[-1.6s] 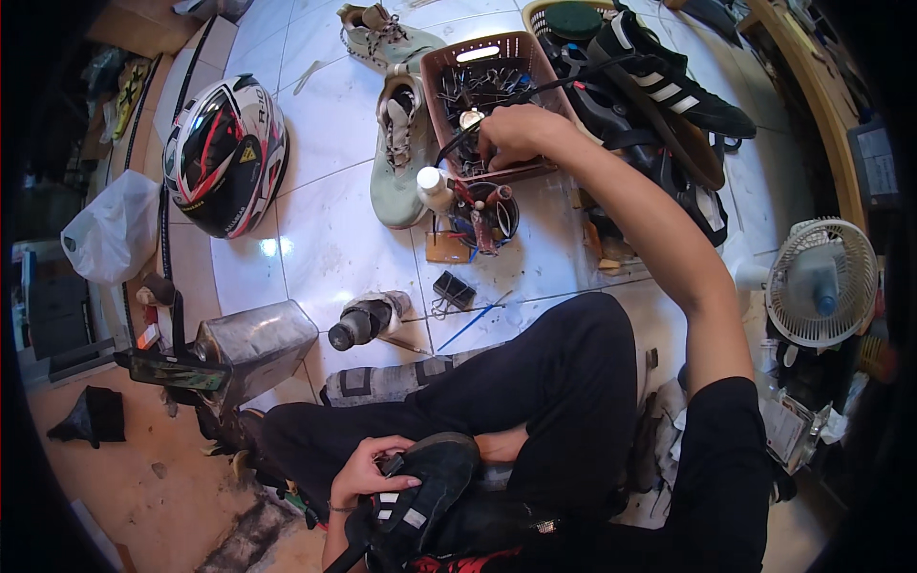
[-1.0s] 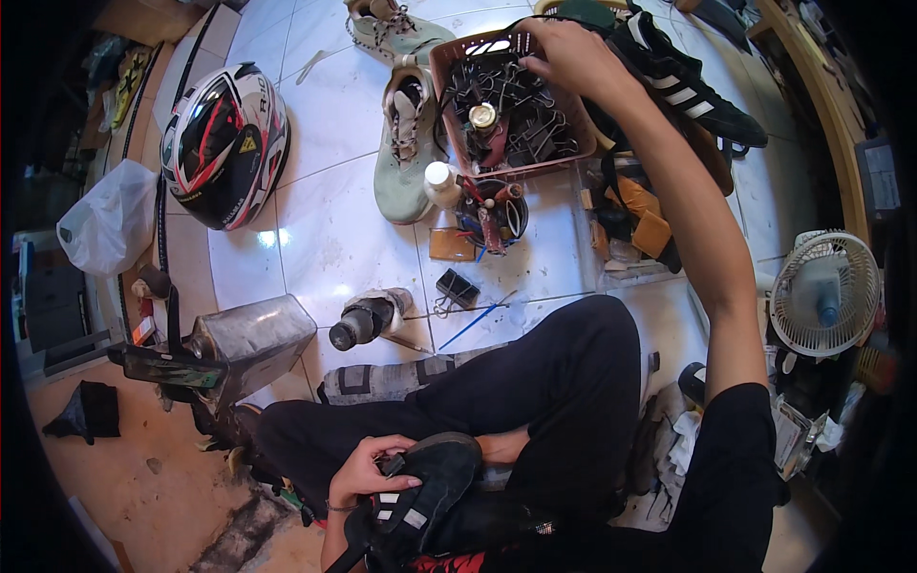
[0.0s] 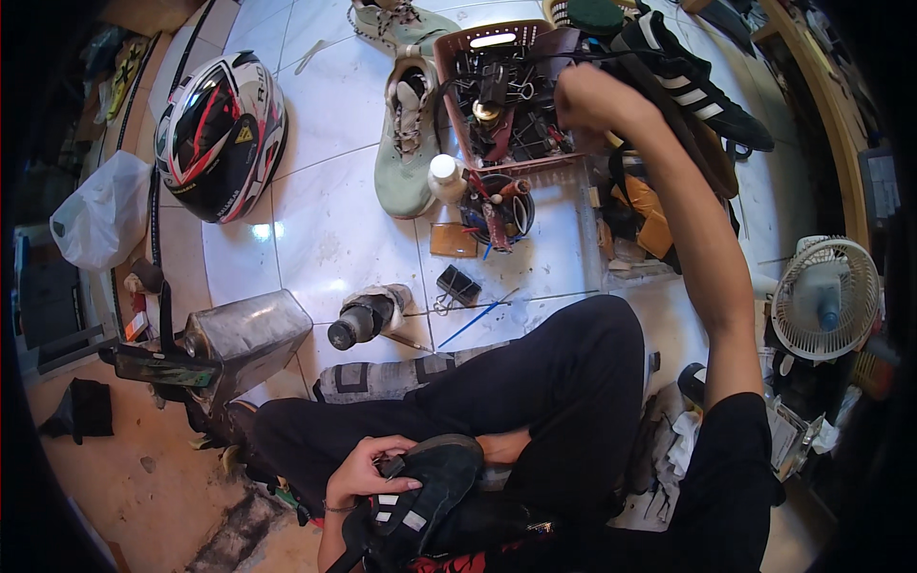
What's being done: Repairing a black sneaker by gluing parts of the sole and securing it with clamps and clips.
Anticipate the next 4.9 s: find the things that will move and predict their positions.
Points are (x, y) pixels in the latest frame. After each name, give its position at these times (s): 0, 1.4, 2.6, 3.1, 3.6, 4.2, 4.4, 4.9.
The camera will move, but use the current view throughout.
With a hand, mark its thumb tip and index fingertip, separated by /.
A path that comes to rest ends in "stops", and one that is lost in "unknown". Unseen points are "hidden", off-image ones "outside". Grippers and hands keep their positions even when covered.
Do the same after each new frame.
black sneaker with white stripes: (421, 493) (430, 498) (392, 514) (391, 518) (415, 533) stops
small black binder clip: hidden (549, 121) (301, 277) (336, 297) (575, 413) (549, 447) (505, 489) (433, 518)
left hand: (419, 486)/(422, 451) (425, 490)/(426, 455) (382, 516)/(373, 477) (388, 523)/(380, 486) (417, 534)/(401, 504) (425, 531)/(412, 500) stops
right hand: (556, 116)/(560, 105) (547, 105)/(530, 104) (316, 285)/(293, 271) (337, 310)/(332, 297) (572, 424)/(561, 399) (557, 453)/(552, 426) (511, 493)/(499, 475) (443, 530)/(429, 503)

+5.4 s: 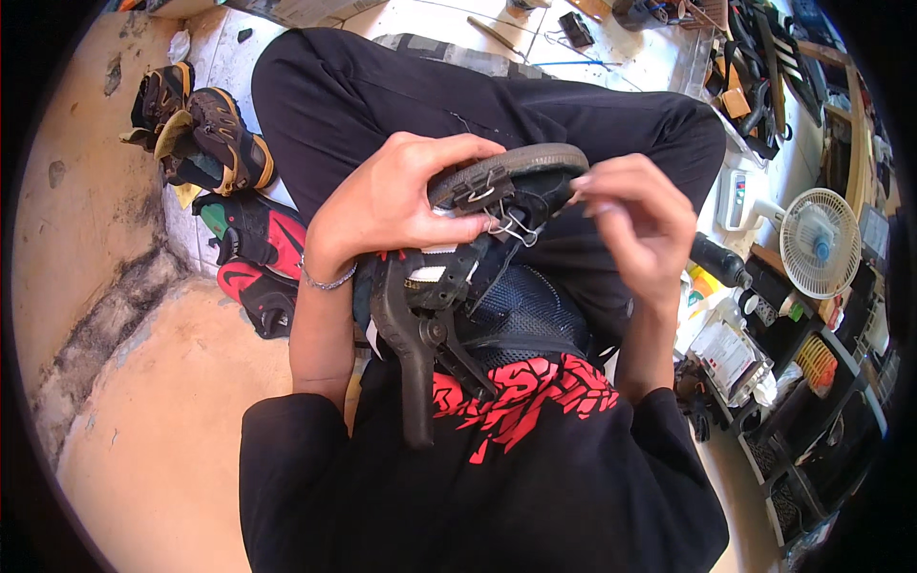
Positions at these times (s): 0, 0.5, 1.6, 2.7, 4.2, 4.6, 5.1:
black sneaker with white stripes: (480, 229) (480, 221) (488, 231) (481, 242) (486, 253) stops
small black binder clip: (521, 225) (504, 216) (594, 216) (534, 189) (551, 207) (556, 208) (545, 195)
left hand: (482, 225)/(500, 159) (473, 218)/(489, 149) (473, 228)/(498, 164) (477, 232)/(513, 165) (494, 243)/(527, 180) stops
right hand: (599, 200)/(583, 187) (512, 238)/(535, 225) (601, 241)/(629, 213) (551, 211)/(560, 191) (564, 224)/(570, 195) (574, 234)/(578, 204) (567, 220)/(566, 198)

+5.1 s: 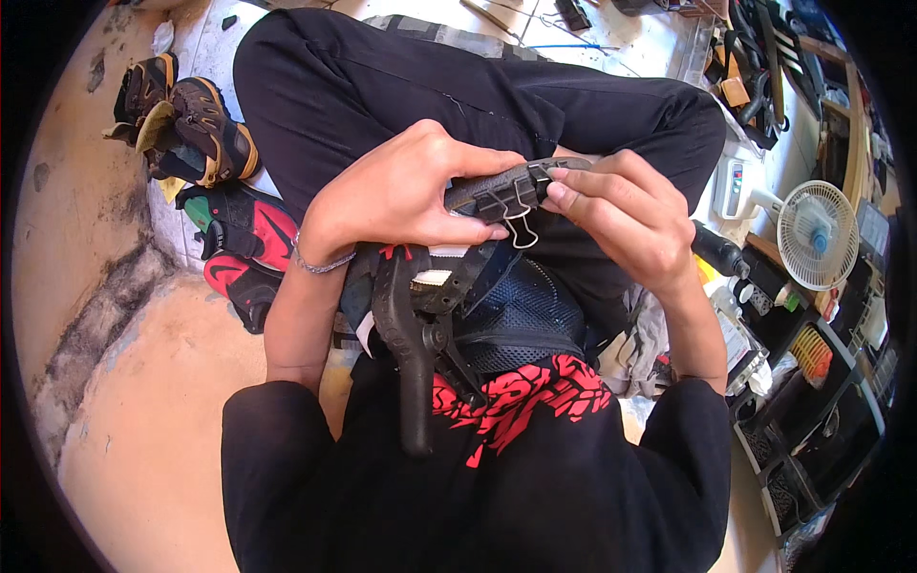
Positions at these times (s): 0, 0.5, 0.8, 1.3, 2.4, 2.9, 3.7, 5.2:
black sneaker with white stripes: (480, 241) (484, 236) (486, 229) (475, 203) (485, 228) (480, 232) (469, 210) (391, 273)
large black binder clip: (572, 14) (572, 14) (572, 14) (570, 15) (667, 130) (661, 148) (532, 136) (336, 191)
left hand: (490, 231)/(522, 168) (493, 227)/(516, 164) (493, 221)/(513, 161) (463, 179)/(484, 135) (471, 223)/(501, 160) (485, 222)/(510, 161) (482, 192)/(493, 133) (319, 274)/(353, 188)
right hand: (566, 206)/(565, 182) (562, 208)/(562, 180) (593, 202)/(605, 170) (584, 23)/(583, 1) (663, 136)/(677, 92) (658, 142)/(659, 114) (564, 98)/(582, 107) (407, 347)/(425, 169)

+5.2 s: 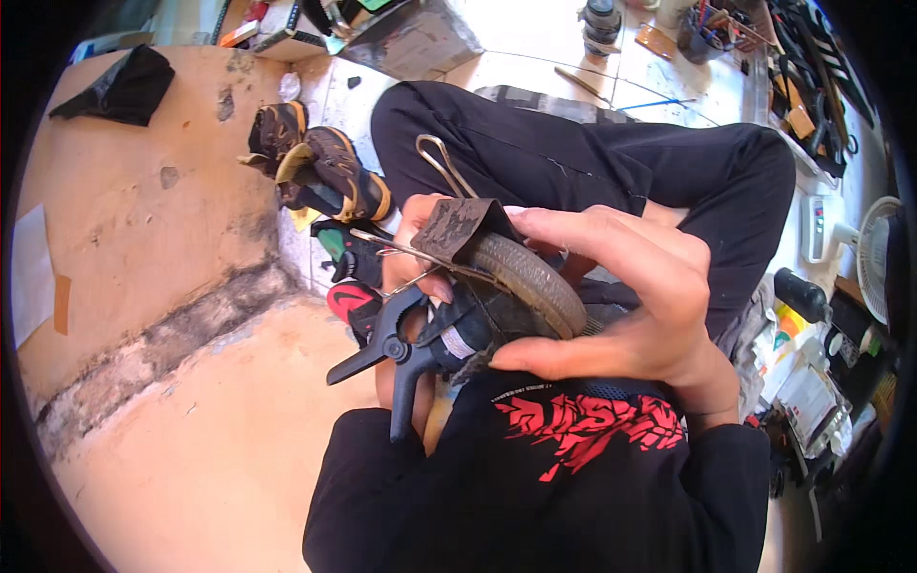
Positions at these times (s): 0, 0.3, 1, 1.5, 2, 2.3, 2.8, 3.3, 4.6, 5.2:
black sneaker with white stripes: (499, 298) (520, 277) (581, 266) (587, 256) (586, 237) (583, 233) (583, 231) (575, 229) (590, 290) (558, 250)
large black binder clip: (461, 229) (505, 189) hidden hidden (678, 181) stops
left hand: (440, 300)/(472, 234) (487, 285)/(510, 205) (559, 250)/(568, 196) (561, 245)/(572, 195) (565, 235)/(571, 185) (560, 232)/(566, 183) (549, 232)/(556, 184) (539, 226)/(546, 164) (604, 223)/(570, 198) (578, 178)/(526, 166)
right hand: (502, 347)/(521, 213) (546, 272)/(558, 106) unknown

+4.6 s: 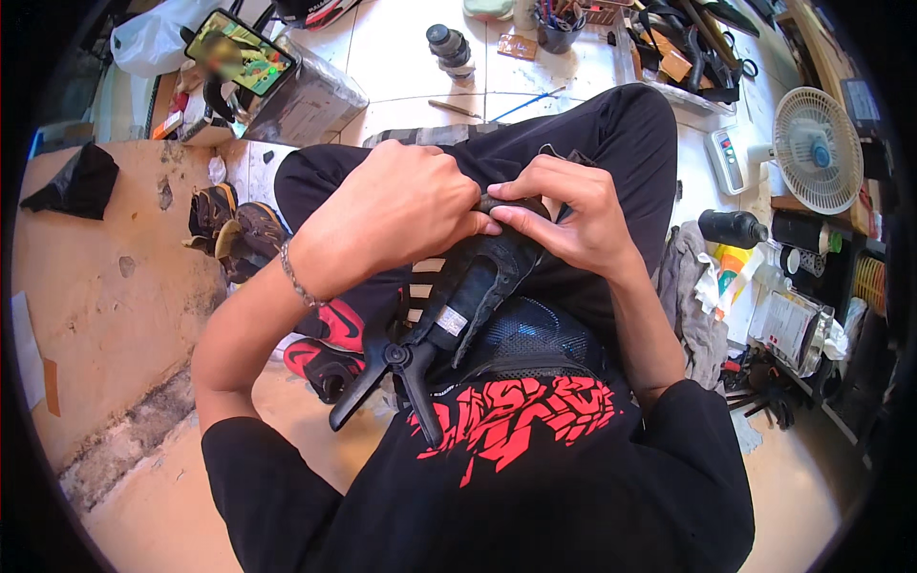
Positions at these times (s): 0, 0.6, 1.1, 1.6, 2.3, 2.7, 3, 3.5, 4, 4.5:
black sneaker with white stripes: (473, 279) (439, 254) (443, 238) (439, 242) (444, 234) (444, 238) (444, 240) (447, 245) (457, 245) (458, 254)
large black binder clip: (568, 163) (568, 163) (561, 156) (610, 36) hidden hidden hidden hidden hidden hidden
black spring clamp with blue tips: hidden hidden hidden hidden hidden hidden hidden outside (726, 82) (643, 144)
left hand: (472, 218)/(436, 206) (439, 187)/(395, 191) (452, 181)/(420, 185) (448, 181)/(423, 184) (450, 184)/(418, 193) (450, 184)/(416, 192) (449, 187)/(417, 195) (455, 185)/(425, 193) (461, 180)/(436, 182) (467, 182)/(431, 182)
right hand: (503, 212)/(501, 188) (644, 144)/(628, 103) (559, 168)/(561, 160) (599, 14)/(606, 20) (642, 1)/outside outside outside outside/(674, 1) (744, 95)/(761, 113) (656, 123)/(667, 124)

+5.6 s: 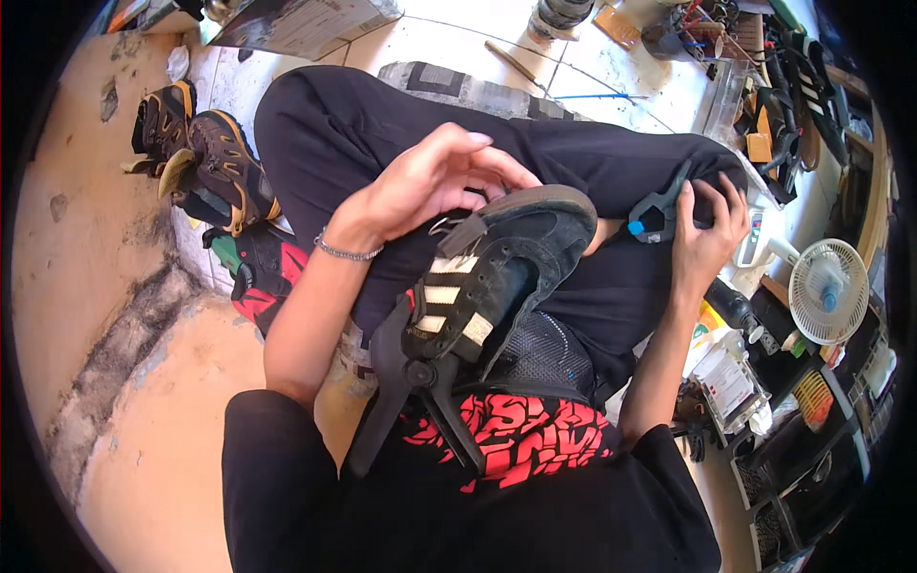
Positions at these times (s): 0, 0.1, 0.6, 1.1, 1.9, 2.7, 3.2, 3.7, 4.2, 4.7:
black sneaker with white stripes: (494, 272) (496, 275) (481, 306) (482, 303) (512, 311) (498, 266) (491, 268) (495, 277) (495, 282) (496, 292)
black spring clamp with blue tips: (662, 212) (649, 212) (621, 215) (753, 227) (759, 285) (681, 243) (663, 237) (654, 259) (662, 233) (573, 219)
left hand: (482, 145)/(531, 188) (458, 165)/(525, 191) (453, 342)/(515, 212) (486, 309)/(500, 245) (525, 305)/(552, 237) (506, 258)/(516, 201) (495, 254)/(492, 194) (497, 256)/(495, 198) (496, 267)/(501, 204) (500, 274)/(507, 204)
right hand: (684, 185)/(705, 184) (674, 188)/(686, 197) (624, 246)/(646, 225) (783, 245)/(776, 226) (818, 427)/(852, 206) (580, 287)/(590, 205) (583, 288)/(587, 226) (591, 294)/(587, 244) (793, 279)/(730, 186) (703, 195)/(593, 137)

